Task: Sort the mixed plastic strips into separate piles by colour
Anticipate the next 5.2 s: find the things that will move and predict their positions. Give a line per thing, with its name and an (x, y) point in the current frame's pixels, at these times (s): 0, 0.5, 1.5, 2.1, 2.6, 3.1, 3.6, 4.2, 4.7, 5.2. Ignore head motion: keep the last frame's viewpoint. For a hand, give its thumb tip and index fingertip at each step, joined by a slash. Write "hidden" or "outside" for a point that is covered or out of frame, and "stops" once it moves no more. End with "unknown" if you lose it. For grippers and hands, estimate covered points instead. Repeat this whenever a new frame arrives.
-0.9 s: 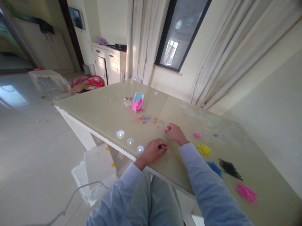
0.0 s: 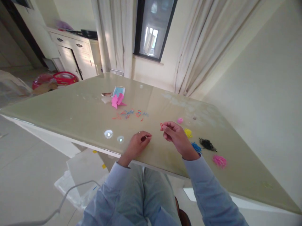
red plastic strip: (161, 126) (187, 140) hidden hidden hidden hidden hidden hidden hidden hidden
red plastic strip: (142, 119) (142, 119) (142, 119) (142, 119) (142, 119) (142, 119) (141, 120) (173, 127) (197, 137) (188, 138)
left hand: (150, 137)/(151, 137) (151, 137)/(150, 137) (151, 138)/(150, 138) (152, 138)/(151, 138) (139, 124)/(138, 122) (135, 121)/(136, 117) (140, 119)/(141, 121) (173, 129)/(168, 132) (199, 140)/(193, 142) (186, 140)/(186, 139)
right hand: (162, 126)/(162, 127) (189, 144)/(188, 142) (187, 145)/(185, 144) (174, 153)/(172, 153) (176, 152)/(174, 154) (175, 153)/(173, 155) (175, 153)/(173, 154) (176, 153)/(174, 155) (176, 155)/(174, 155) (177, 156)/(175, 156)

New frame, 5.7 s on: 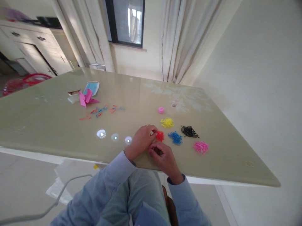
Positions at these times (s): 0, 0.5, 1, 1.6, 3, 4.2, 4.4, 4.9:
red plastic strip: hidden hidden hidden hidden (109, 116) (122, 120) (138, 128) (161, 131)
left hand: (156, 133)/(157, 134) (134, 132)/(136, 132) (117, 132)/(121, 133) (117, 132)/(121, 132) (118, 131)/(121, 130) (115, 131)/(119, 131) stops
right hand: (150, 150)/(148, 151) (150, 147)/(149, 149) (137, 147)/(139, 149) (114, 112)/(113, 110) (107, 115)/(110, 116) (121, 121)/(125, 124) (139, 129)/(141, 134) (161, 132)/(161, 135)

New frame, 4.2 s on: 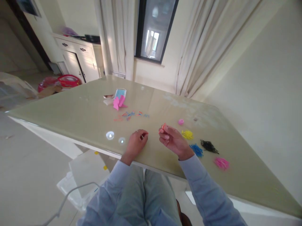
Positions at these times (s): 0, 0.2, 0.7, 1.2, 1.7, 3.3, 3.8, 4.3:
red plastic strip: (163, 127) (179, 135) (192, 141) (182, 144) hidden hidden hidden hidden
left hand: (146, 135)/(148, 136) (147, 135)/(147, 135) (148, 135)/(146, 135) (148, 135)/(146, 135) (148, 135)/(146, 135) (126, 125)/(127, 123) (120, 119)/(121, 120) (117, 120)/(119, 122)
right hand: (164, 127)/(164, 130) (181, 136)/(180, 140) (193, 142)/(191, 145) (183, 144)/(182, 147) (189, 144)/(186, 142) (181, 157)/(187, 165) (179, 158)/(183, 165) unknown

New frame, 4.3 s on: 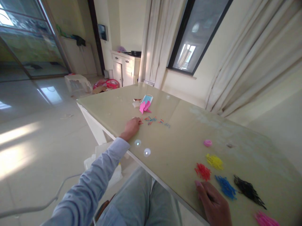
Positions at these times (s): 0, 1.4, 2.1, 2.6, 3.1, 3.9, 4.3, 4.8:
red plastic strip: (141, 123) (210, 165) hidden hidden hidden hidden hidden hidden
left hand: (140, 123)/(141, 124) (215, 166)/(208, 164) (207, 163)/(207, 162) (164, 145)/(163, 146) stops

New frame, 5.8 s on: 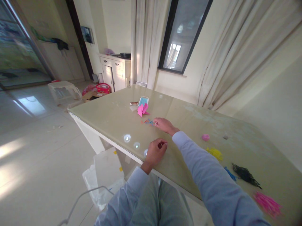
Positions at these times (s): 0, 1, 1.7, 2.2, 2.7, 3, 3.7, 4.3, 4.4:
red plastic strip: (154, 122) (206, 152) (251, 172) (215, 168) hidden hidden hidden hidden hidden
left hand: (166, 144)/(168, 145) (167, 144)/(165, 144) (167, 146)/(163, 144) (167, 146)/(164, 145) (167, 146)/(165, 145) (166, 146)/(165, 145) (149, 132)/(151, 132) (151, 126)/(152, 125) (152, 125)/(153, 126)
right hand: (156, 124)/(154, 124) (211, 155)/(206, 149) (259, 177)/(252, 173) (218, 168)/(216, 166) (216, 169)/(213, 168) (208, 174)/(204, 173) (203, 176)/(202, 174) stops

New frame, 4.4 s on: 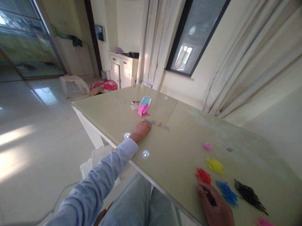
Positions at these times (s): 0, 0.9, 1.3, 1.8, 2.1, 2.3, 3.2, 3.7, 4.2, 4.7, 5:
blue plastic strip: hidden hidden hidden (149, 123) (150, 123) (150, 123) (185, 160) (238, 190) (240, 192) hidden hidden
left hand: (150, 127)/(151, 127) (148, 123)/(149, 124) (147, 123)/(148, 123) (148, 125)/(150, 125) (149, 126)/(150, 126) (149, 125)/(150, 126) (184, 158)/(181, 160) (238, 187)/(231, 186) (237, 189)/(241, 192) (232, 184)/(235, 186) (214, 165)/(209, 162)
right hand: (200, 187)/(199, 187) (200, 188)/(198, 187) (201, 189)/(198, 188) (201, 189)/(198, 188) (201, 188)/(198, 187) (201, 188)/(199, 188) (202, 189)/(198, 189) (203, 192)/(200, 193) (200, 192)/(198, 196) (201, 192)/(197, 192) (202, 193)/(198, 190)

